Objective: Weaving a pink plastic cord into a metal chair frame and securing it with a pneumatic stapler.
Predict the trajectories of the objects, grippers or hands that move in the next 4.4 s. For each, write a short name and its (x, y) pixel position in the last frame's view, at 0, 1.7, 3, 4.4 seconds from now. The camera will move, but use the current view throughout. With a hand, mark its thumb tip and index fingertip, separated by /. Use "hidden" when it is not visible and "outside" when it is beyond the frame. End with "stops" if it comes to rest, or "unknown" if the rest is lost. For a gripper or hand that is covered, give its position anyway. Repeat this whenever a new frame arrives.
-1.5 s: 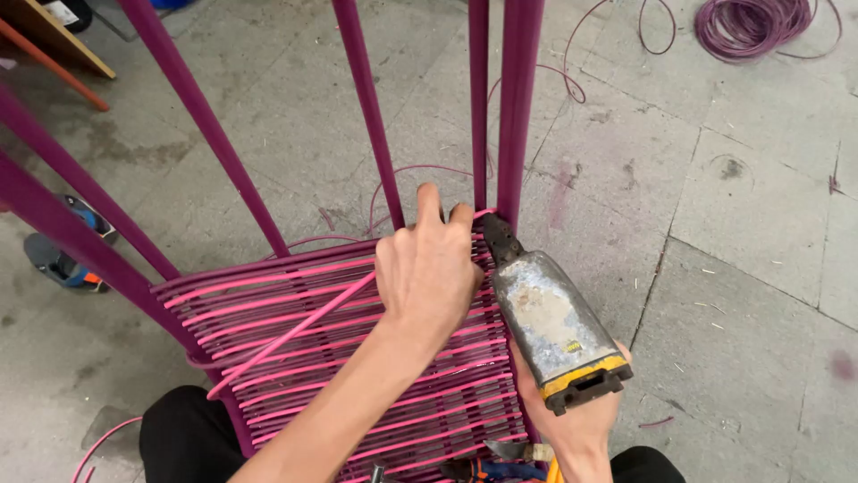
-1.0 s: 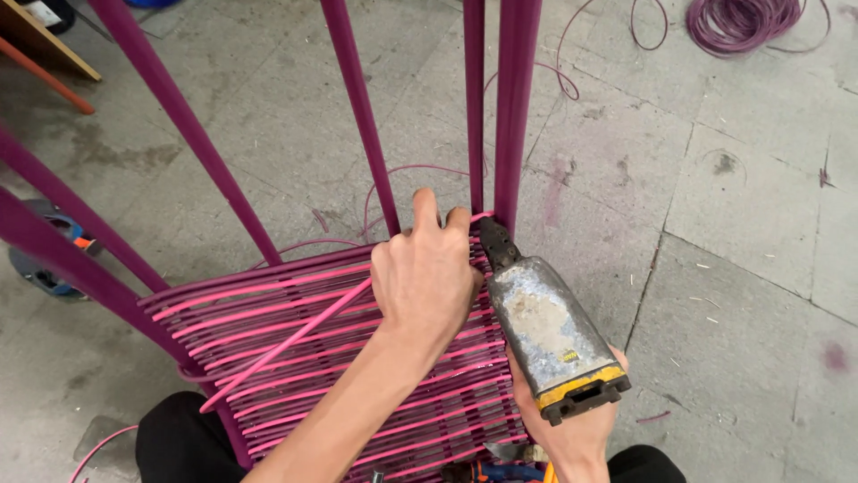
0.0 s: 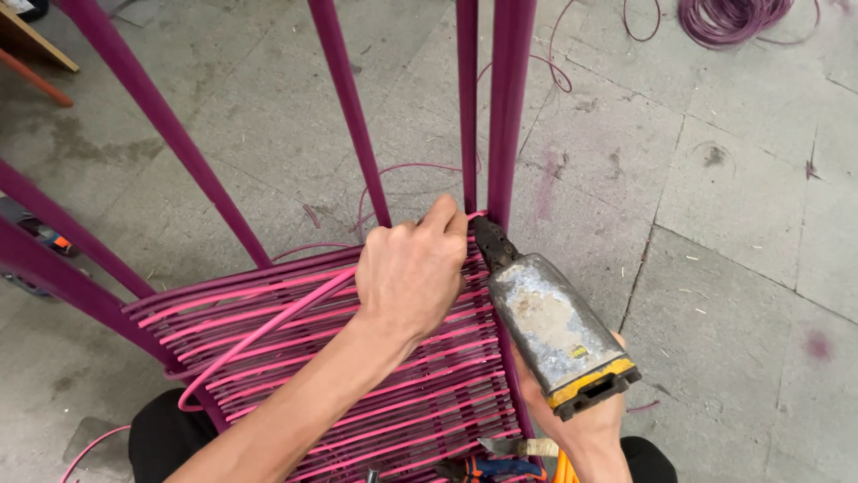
pneumatic stapler: (552, 326) hidden outside outside
pink plastic cord: (316, 297) (308, 335) (191, 332) (360, 263)
left hand: (443, 247)/(447, 238) (451, 269)/(451, 259) (315, 293)/(345, 257) (338, 294)/(344, 267)

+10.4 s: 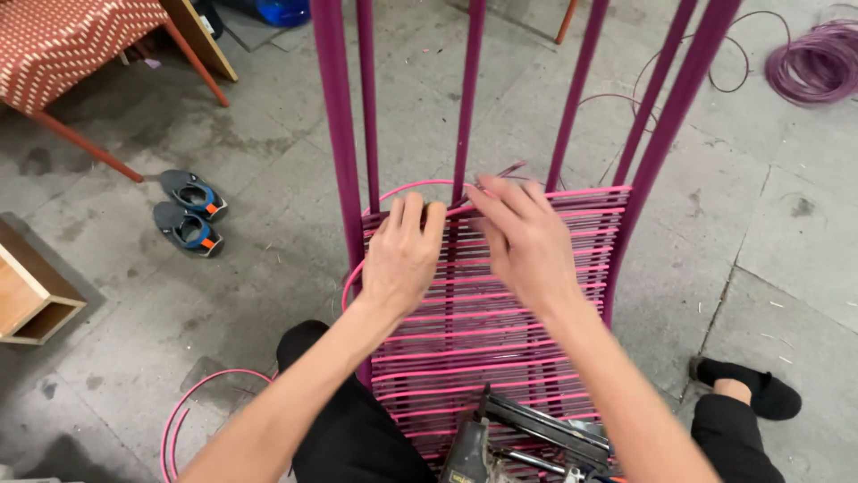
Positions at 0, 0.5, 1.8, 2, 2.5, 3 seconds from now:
pink plastic cord: (453, 211) (438, 204) (314, 235) (311, 236) (309, 243) (296, 252)
left hand: (430, 230)/(431, 215) (411, 222)/(426, 200) (412, 210)/(408, 225) (409, 209)/(404, 225) (418, 216)/(406, 233) (413, 227)/(401, 237)
right hand: (486, 224)/(475, 193) (479, 206)/(464, 193) (498, 213)/(466, 202) (501, 220)/(469, 213) (508, 392)/(494, 361) (621, 444)/(619, 424)

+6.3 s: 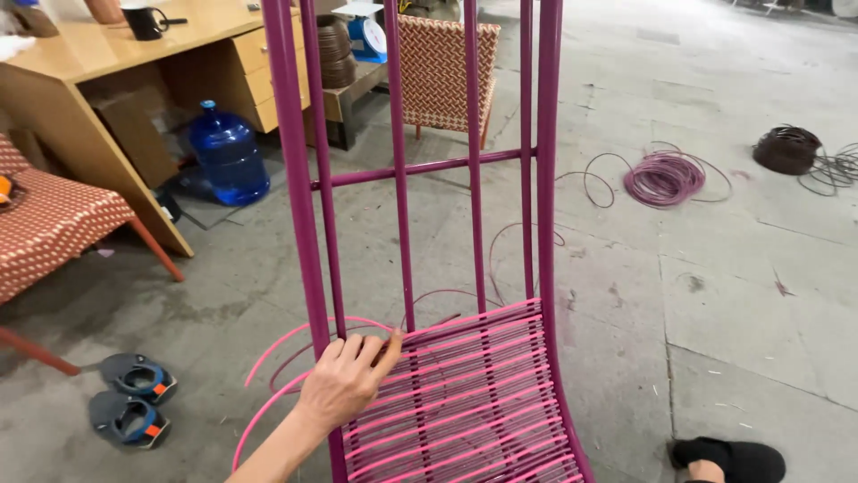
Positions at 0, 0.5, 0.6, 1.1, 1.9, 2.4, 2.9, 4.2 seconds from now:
pink plastic cord: (292, 385) (372, 351) (355, 364) (331, 379) (318, 359) (323, 367) (293, 365) (309, 397)
left hand: (379, 358)/(390, 332) (358, 375)/(351, 368) (346, 381)/(331, 386) (320, 392)/(316, 396) (315, 371)/(310, 374) (330, 371)/(305, 369) (287, 366)/(292, 356) (336, 371)/(343, 355)

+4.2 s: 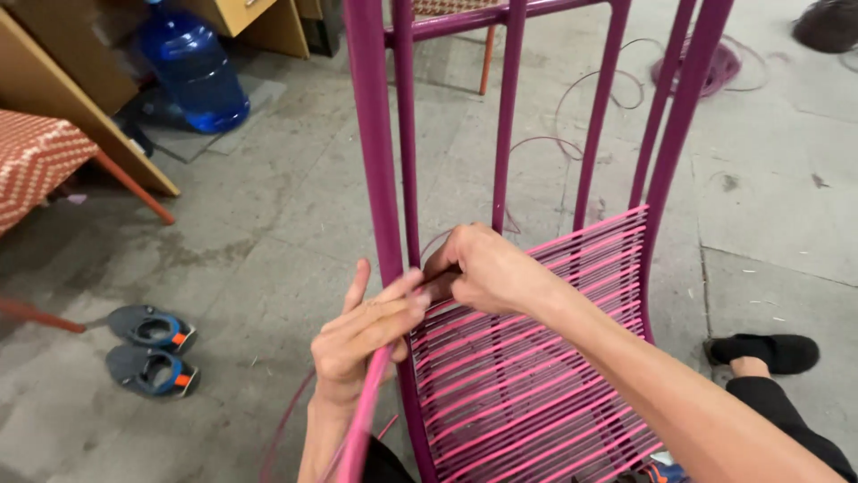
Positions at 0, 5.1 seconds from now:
pink plastic cord: (379, 360) (397, 376)
left hand: (412, 327)/(418, 306) (404, 324)/(403, 329)
right hand: (427, 293)/(426, 284) outside/(468, 446)

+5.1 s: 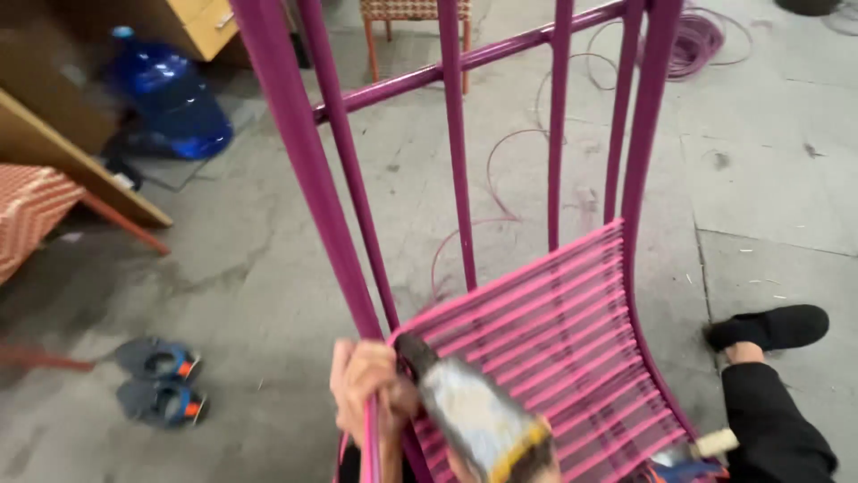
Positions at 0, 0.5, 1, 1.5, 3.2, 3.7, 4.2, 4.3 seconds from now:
pneumatic stapler: (476, 413) outside outside outside stops
pink plastic cord: (371, 409) (346, 419) (351, 411) (334, 420) (359, 396) (350, 404) (339, 413) (339, 410)
cream-handled snips: hidden hidden hidden hidden hidden hidden (662, 447) (627, 440)
left hand: (377, 355)/(377, 360) (371, 368)/(350, 365) (376, 352)/(370, 358) (343, 418)/(335, 415) (378, 363)/(375, 352) (380, 360)/(377, 355) (368, 357)/(370, 354) (371, 354)/(374, 352)
right hand: outside/(454, 464) outside outside (660, 465)/(647, 435) unknown

